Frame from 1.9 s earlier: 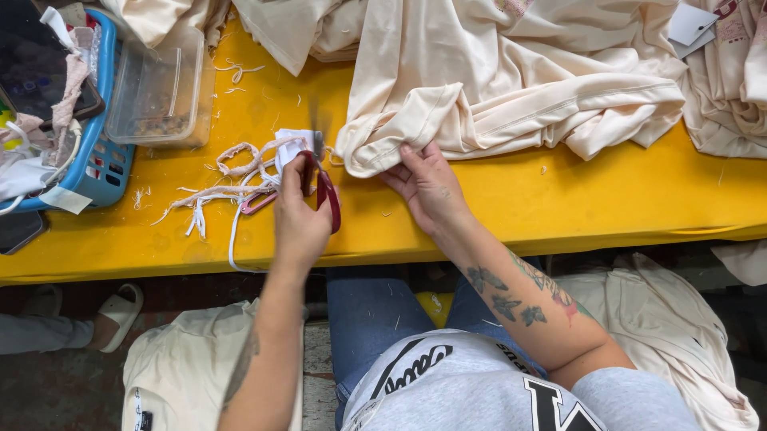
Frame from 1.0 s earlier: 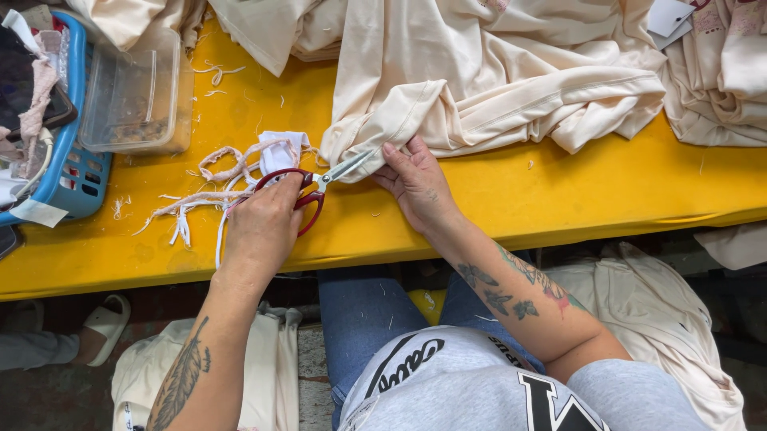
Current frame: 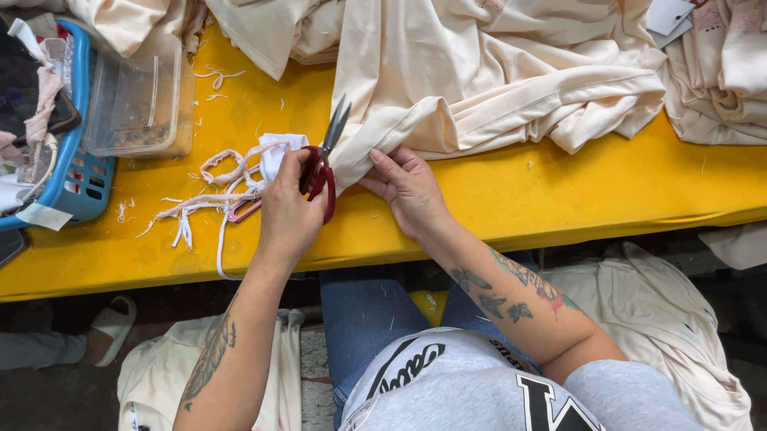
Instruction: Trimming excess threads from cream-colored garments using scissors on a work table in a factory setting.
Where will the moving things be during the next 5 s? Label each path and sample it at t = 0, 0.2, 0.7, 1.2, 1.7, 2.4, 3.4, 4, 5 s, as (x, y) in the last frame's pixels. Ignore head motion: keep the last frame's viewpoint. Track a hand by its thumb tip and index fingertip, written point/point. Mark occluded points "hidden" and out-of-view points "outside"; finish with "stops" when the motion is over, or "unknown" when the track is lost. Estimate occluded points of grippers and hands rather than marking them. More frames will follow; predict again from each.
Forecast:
red-handled scissors: (324, 154) (330, 166) (320, 197) (330, 189) (328, 186) (323, 185) (333, 177) (335, 174) (340, 173)
left hand: (331, 178)/(316, 156) (322, 194)/(316, 158) (298, 228)/(302, 185) (309, 223)/(314, 180) (305, 216)/(312, 177) (298, 219)/(304, 175) (307, 208)/(318, 174) (311, 206)/(318, 164) (314, 207)/(320, 171)
right hand: (370, 151)/(365, 142) (369, 160)/(370, 142) (364, 170)/(366, 158) (369, 164)/(370, 151) (368, 167)/(368, 153) (375, 160)/(379, 145) (374, 163)/(375, 148) (385, 152)/(388, 138) (379, 156)/(379, 138)

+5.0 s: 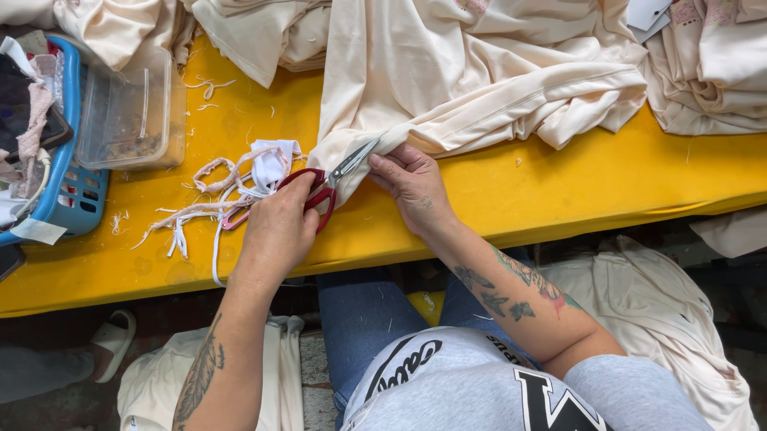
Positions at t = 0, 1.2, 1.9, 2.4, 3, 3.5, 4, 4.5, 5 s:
red-handled scissors: (332, 177) (333, 185) (332, 187) (351, 171) (338, 183) (342, 182) (338, 182) (339, 164) (324, 158)
left hand: (307, 212)/(312, 176) (305, 213)/(315, 173) (303, 214)/(314, 181) (344, 200)/(339, 171) (314, 216)/(319, 171) (314, 214)/(323, 171) (307, 212)/(317, 174) (333, 195)/(329, 160) (318, 183)/(310, 159)
right hand: (369, 159)/(369, 141) (374, 174)/(376, 161) (373, 176)/(376, 162) (371, 175)/(374, 163) (386, 172)/(392, 153) (382, 174)/(386, 157) (379, 175)/(384, 158) (372, 177)/(377, 162) (452, 122)/(448, 117)

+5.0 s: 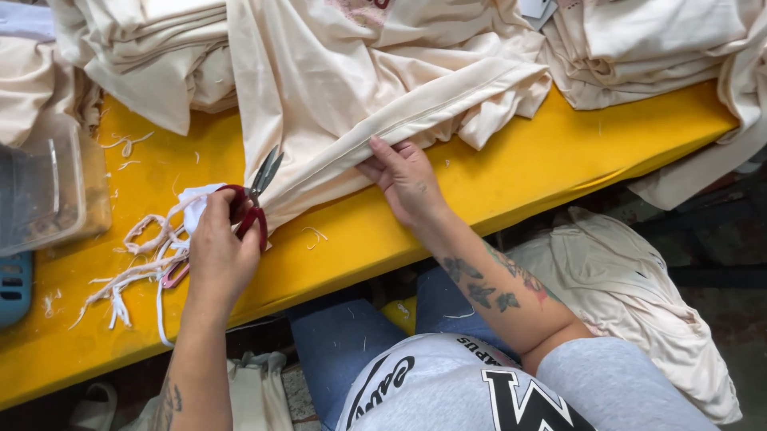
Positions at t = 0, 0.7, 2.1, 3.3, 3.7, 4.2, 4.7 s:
red-handled scissors: (253, 195) (318, 172) (335, 164) (357, 147) (352, 149) (358, 141) (370, 136)
left hand: (252, 222)/(238, 200) (295, 205)/(300, 164) (308, 197)/(314, 162) (326, 175)/(336, 144) (321, 182)/(331, 150) (330, 173)/(337, 133) (338, 162)/(348, 128)
right hand: (371, 138)/(368, 132) (368, 154)/(375, 141) (397, 130)/(402, 117) (397, 140)/(401, 127) (412, 124)/(414, 115) (407, 129)/(416, 115) (402, 134)/(411, 117)

